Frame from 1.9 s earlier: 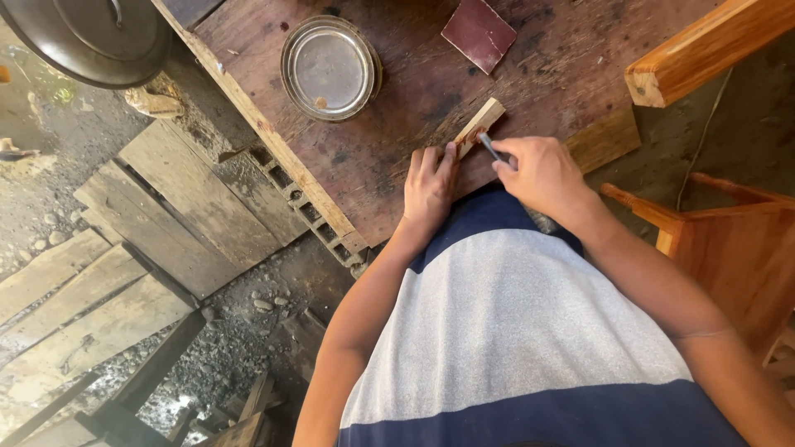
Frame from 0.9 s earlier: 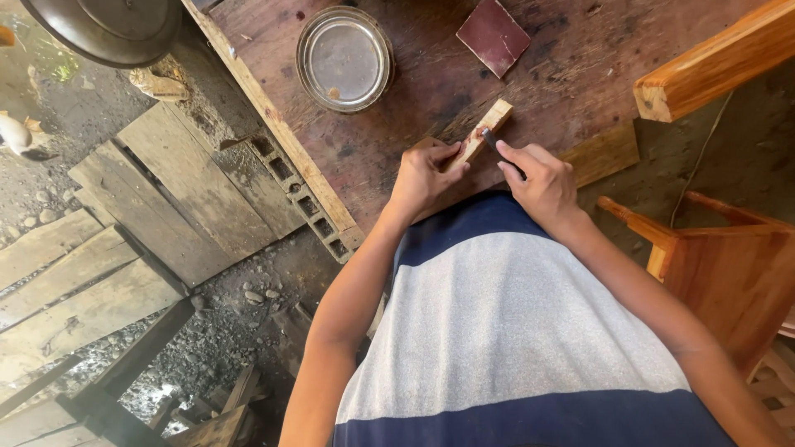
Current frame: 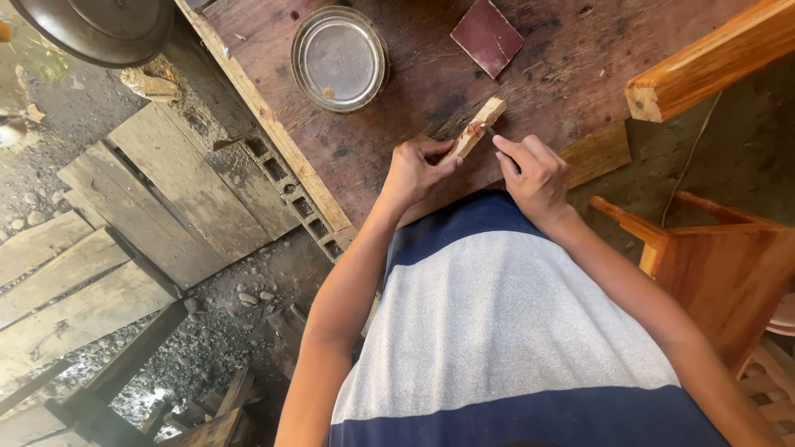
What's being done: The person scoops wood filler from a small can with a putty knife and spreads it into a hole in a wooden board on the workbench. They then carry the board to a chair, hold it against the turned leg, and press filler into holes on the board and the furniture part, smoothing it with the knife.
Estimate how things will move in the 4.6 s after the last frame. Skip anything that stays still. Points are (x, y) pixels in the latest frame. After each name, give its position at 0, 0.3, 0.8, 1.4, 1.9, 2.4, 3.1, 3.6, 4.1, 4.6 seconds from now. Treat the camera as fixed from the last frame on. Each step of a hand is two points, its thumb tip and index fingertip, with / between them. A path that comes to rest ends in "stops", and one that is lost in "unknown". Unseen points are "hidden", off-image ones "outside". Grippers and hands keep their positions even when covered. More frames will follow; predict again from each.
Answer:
small wooden strip with filler: (475, 130) (476, 129) (470, 127) (668, 107) outside outside outside outside outside outside
black-handled putty knife: (499, 143) (512, 152) (522, 185) (718, 208) outside outside outside outside outside outside
left hand: (459, 162)/(452, 141) (459, 160)/(453, 140) (450, 157)/(446, 141) (646, 145)/(642, 125) outside outside outside outside outside outside
right hand: (500, 153)/(497, 138) (508, 158)/(509, 136) (515, 165)/(505, 156) (722, 191)/(706, 182) outside outside outside outside outside outside

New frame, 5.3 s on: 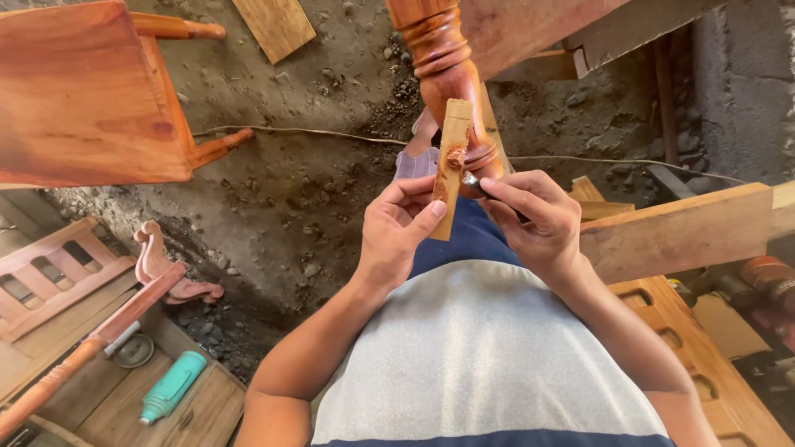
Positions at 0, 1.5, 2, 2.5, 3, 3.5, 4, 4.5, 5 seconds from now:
small wooden strip with filler: (451, 168) (468, 200) (486, 207) (483, 201) (470, 190) (474, 198) (469, 199) (448, 177) (414, 130)
black-handled putty knife: (487, 192) (513, 244) (510, 235) (525, 247) (518, 227) (524, 241) (523, 223) (519, 215) (545, 122)
left hand: (439, 205)/(438, 179) (449, 237)/(453, 211) (460, 241)/(469, 217) (461, 238)/(466, 210) (457, 235)/(452, 203) (455, 238)/(457, 207) (458, 243)/(454, 211) (443, 228)/(434, 201) (417, 169)/(412, 147)
right hand: (483, 201)/(485, 179) (508, 236)/(511, 214) (508, 230)/(505, 216) (522, 229)/(510, 217) (521, 230)/(523, 223) (519, 229)/(508, 217) (521, 228)/(513, 206) (516, 219)/(507, 199) (528, 135)/(505, 130)

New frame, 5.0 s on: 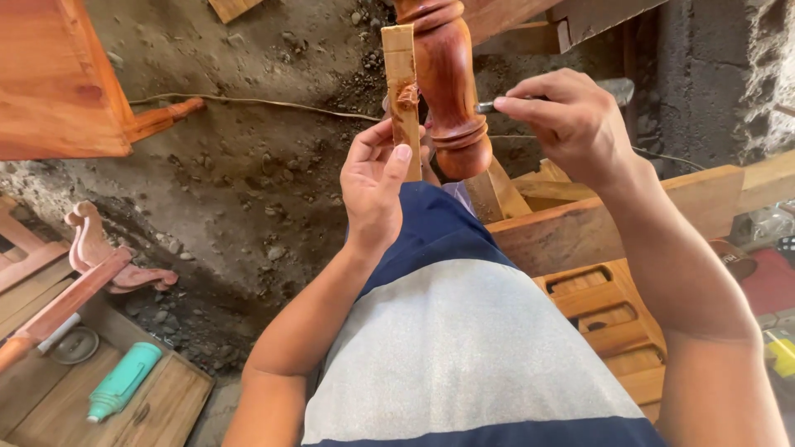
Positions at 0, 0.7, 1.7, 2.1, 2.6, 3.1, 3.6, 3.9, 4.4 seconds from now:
small wooden strip with filler: (402, 102) (419, 105) (430, 109) (427, 109) (419, 106) (423, 108) (426, 109) (422, 112) (437, 117)
black-handled putty knife: (547, 98) (536, 80) (530, 157) (487, 142) (553, 94) (552, 99) (524, 168) (537, 126) (499, 148)
left hand: (405, 147)/(399, 122) (417, 146)/(412, 124) (427, 155)/(417, 133) (428, 158)/(414, 136) (418, 151)/(411, 128) (421, 154)/(412, 131) (423, 156)/(414, 132) (420, 157)/(412, 134) (426, 163)/(426, 140)
right hand: (525, 112)/(503, 106) (516, 95)/(492, 94) (494, 134)/(490, 103) (477, 147)/(467, 121) (517, 106)/(500, 98) (518, 109)/(495, 102) (483, 139)/(481, 117) (509, 121)/(504, 90) (490, 150)/(478, 127)

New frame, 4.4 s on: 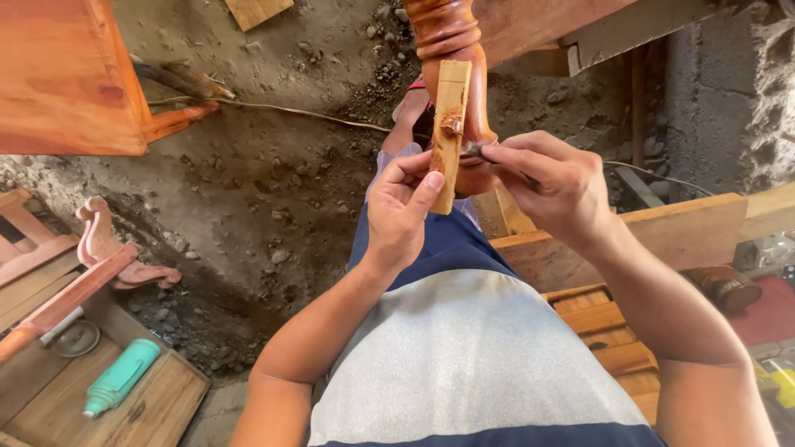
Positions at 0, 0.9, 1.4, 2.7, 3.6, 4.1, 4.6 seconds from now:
small wooden strip with filler: (448, 134) (432, 129) (439, 131) (444, 134) (454, 144) (441, 136) (442, 136)
black-handled putty knife: (507, 168) (547, 132) (552, 112) (537, 196) (507, 181) (566, 129) (552, 123)
left hand: (435, 178)/(436, 156) (430, 173)/(420, 152) (435, 173)/(428, 152) (438, 175)/(430, 154) (441, 188)/(440, 164) (433, 175)/(432, 154) (435, 175)/(433, 154)
right hand: (498, 169)/(488, 146) (533, 136)/(523, 115) (517, 123)/(500, 118) (484, 165)/(487, 142) (495, 187)/(486, 159) (532, 137)/(516, 121) (518, 132)/(498, 122)

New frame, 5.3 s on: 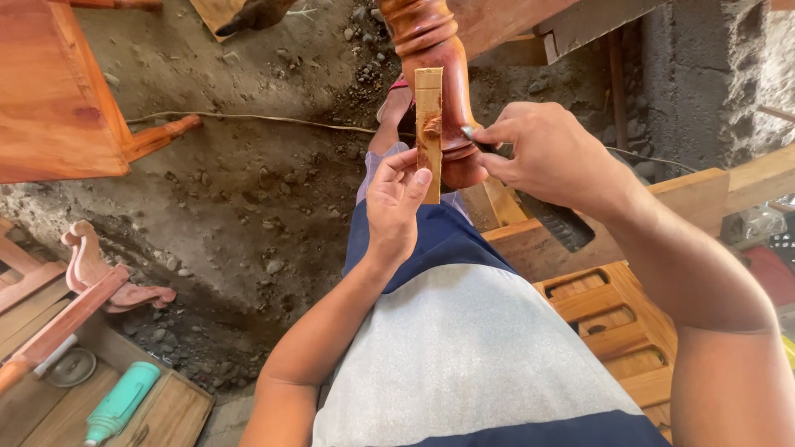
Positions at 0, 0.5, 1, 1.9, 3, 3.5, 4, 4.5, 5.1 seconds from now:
small wooden strip with filler: (429, 134) (427, 134) (428, 134) (429, 135) (394, 132) (383, 137) (315, 127) outside outside
black-handled putty knife: (527, 187) (522, 114) (517, 114) (530, 176) (524, 106) (538, 113) (529, 248) (502, 204) (485, 199)
left hand: (424, 174)/(421, 152) (422, 174)/(420, 153) (423, 175)/(421, 153) (424, 174)/(421, 152) (393, 168)/(394, 150) (383, 176)/(382, 158) (317, 164)/(319, 148) outside outside
right hand: (477, 159)/(474, 135) (503, 117)/(491, 97) (505, 117)/(490, 103) (473, 147)/(474, 126) (484, 125)/(469, 124) (500, 135)/(485, 127) (535, 207)/(523, 198) (502, 173)/(492, 175) (512, 162)/(496, 164)

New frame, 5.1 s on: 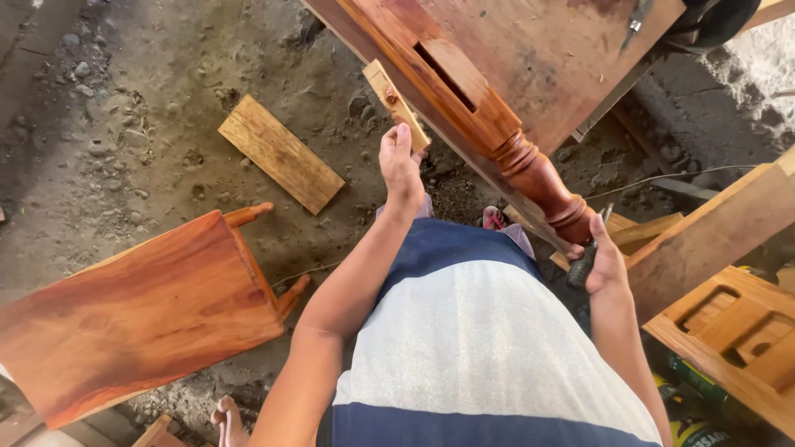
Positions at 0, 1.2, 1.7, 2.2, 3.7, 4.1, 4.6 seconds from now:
small wooden strip with filler: (396, 106) (387, 167) (380, 184) (377, 186) stops
black-handled putty knife: (589, 248) (496, 66) (469, 41) (446, 65) (426, 45) (421, 49) (466, 72)
left hand: (400, 128)/(408, 126) (392, 187)/(397, 180) (385, 203)/(388, 199) (382, 205)/(384, 202) stops
right hand: (598, 215)/(584, 221) (500, 68)/(478, 54) (458, 53)/(436, 56) (449, 71)/(433, 60) (427, 24)/(431, 47) (425, 27)/(425, 47) (437, 75)/(426, 59)

